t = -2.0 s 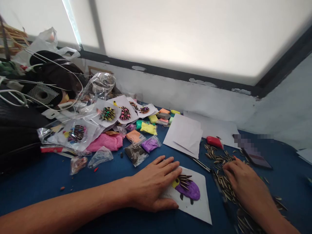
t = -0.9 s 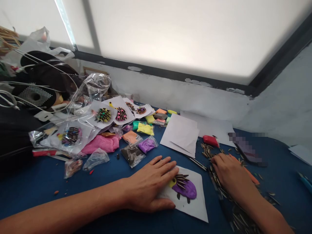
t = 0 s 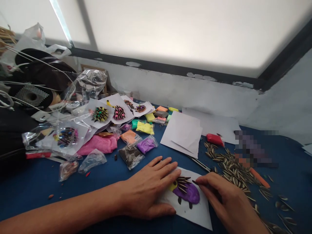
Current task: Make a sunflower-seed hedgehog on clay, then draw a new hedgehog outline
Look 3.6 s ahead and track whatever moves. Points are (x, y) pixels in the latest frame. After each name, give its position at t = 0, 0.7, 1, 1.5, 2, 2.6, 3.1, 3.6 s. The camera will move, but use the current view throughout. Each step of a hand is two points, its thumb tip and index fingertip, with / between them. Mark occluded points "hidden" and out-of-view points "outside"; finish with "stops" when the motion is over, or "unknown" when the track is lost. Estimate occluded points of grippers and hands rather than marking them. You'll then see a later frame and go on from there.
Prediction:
left hand: (177, 216)/(183, 172) (172, 214)/(190, 173) (173, 215)/(193, 177) (176, 219)/(192, 179) (177, 221)/(193, 179) (178, 221)/(193, 175) (183, 224)/(189, 171) (182, 216)/(186, 168)
right hand: (201, 184)/(194, 185) (199, 183)/(192, 184) (199, 182)/(192, 185) (198, 183)/(191, 187) (195, 182)/(189, 185) (207, 178)/(204, 180) (231, 170)/(225, 171) (220, 160)/(216, 161)

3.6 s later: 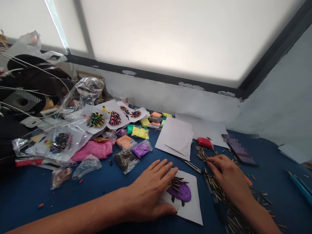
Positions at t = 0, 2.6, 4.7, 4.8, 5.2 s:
paper with purple clay hedgehog: (180, 192) (180, 192) (174, 184) stops
striped sunflower seed: (205, 160) (183, 178) hidden (168, 181) (169, 181)
left hand: (175, 216)/(178, 170) (167, 204)/(172, 168) (159, 185)/(169, 183) (161, 186)/(169, 184) (163, 189)/(168, 186)
right hand: (209, 161)/(206, 162) (191, 186)/(185, 183) unknown

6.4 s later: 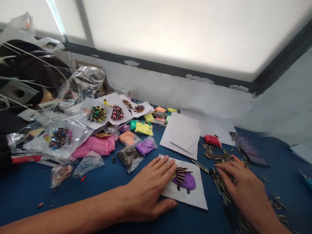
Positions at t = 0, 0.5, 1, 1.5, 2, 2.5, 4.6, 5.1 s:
striped sunflower seed: hidden hidden hidden hidden hidden (222, 152) hidden (178, 183)
right hand: (219, 167)/(213, 168) (211, 158)/(207, 155) (214, 160)/(211, 161) (211, 159)/(206, 157) (208, 156)/(204, 156) (219, 155)/(221, 160) unknown

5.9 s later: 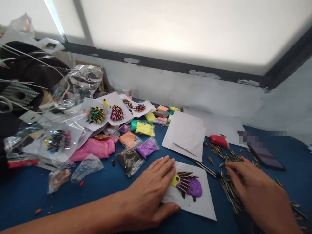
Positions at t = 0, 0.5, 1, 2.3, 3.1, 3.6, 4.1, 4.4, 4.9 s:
striped sunflower seed: hidden hidden (221, 158) (192, 180) (192, 180) (192, 180) hidden hidden hidden
striped sunflower seed: hidden hidden hidden hidden hidden hidden (227, 162) (218, 171) (203, 174)
right hand: (229, 167)/(225, 166) (215, 158)/(212, 159) (223, 161)/(221, 165) (202, 183)/(194, 183) (205, 184)/(195, 182) (226, 167)/(218, 165) (230, 166)/(226, 164) (218, 172)/(215, 171) (210, 182)/(201, 176)

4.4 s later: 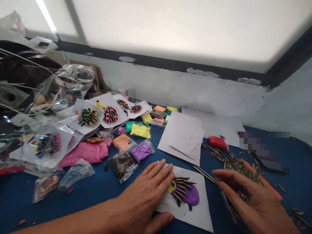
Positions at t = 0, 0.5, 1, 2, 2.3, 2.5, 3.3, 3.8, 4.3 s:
striped sunflower seed: (215, 177) (200, 180) (194, 187) (191, 186) (192, 187) (192, 187) (192, 187) hidden hidden
striped sunflower seed: hidden hidden hidden hidden hidden hidden (219, 177) (207, 181) (190, 192)
right hand: (215, 178)/(213, 176) (206, 189)/(198, 181) (204, 190)/(196, 191) (200, 190)/(192, 189) (206, 188)/(199, 187) (235, 180)/(227, 176) (221, 177)/(219, 179) (213, 185)/(209, 184) (199, 195)/(192, 196)

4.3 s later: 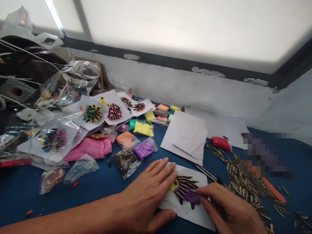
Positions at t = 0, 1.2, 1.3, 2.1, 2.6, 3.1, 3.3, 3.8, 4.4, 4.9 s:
right hand: (202, 195)/(195, 195) (200, 195)/(191, 195) (208, 193)/(199, 190) (227, 185)/(223, 187) (229, 187)/(227, 187) (230, 183)/(230, 190) (234, 180)/(229, 183) (230, 183)/(230, 191) (237, 178)/(230, 176) (231, 179)/(223, 177)

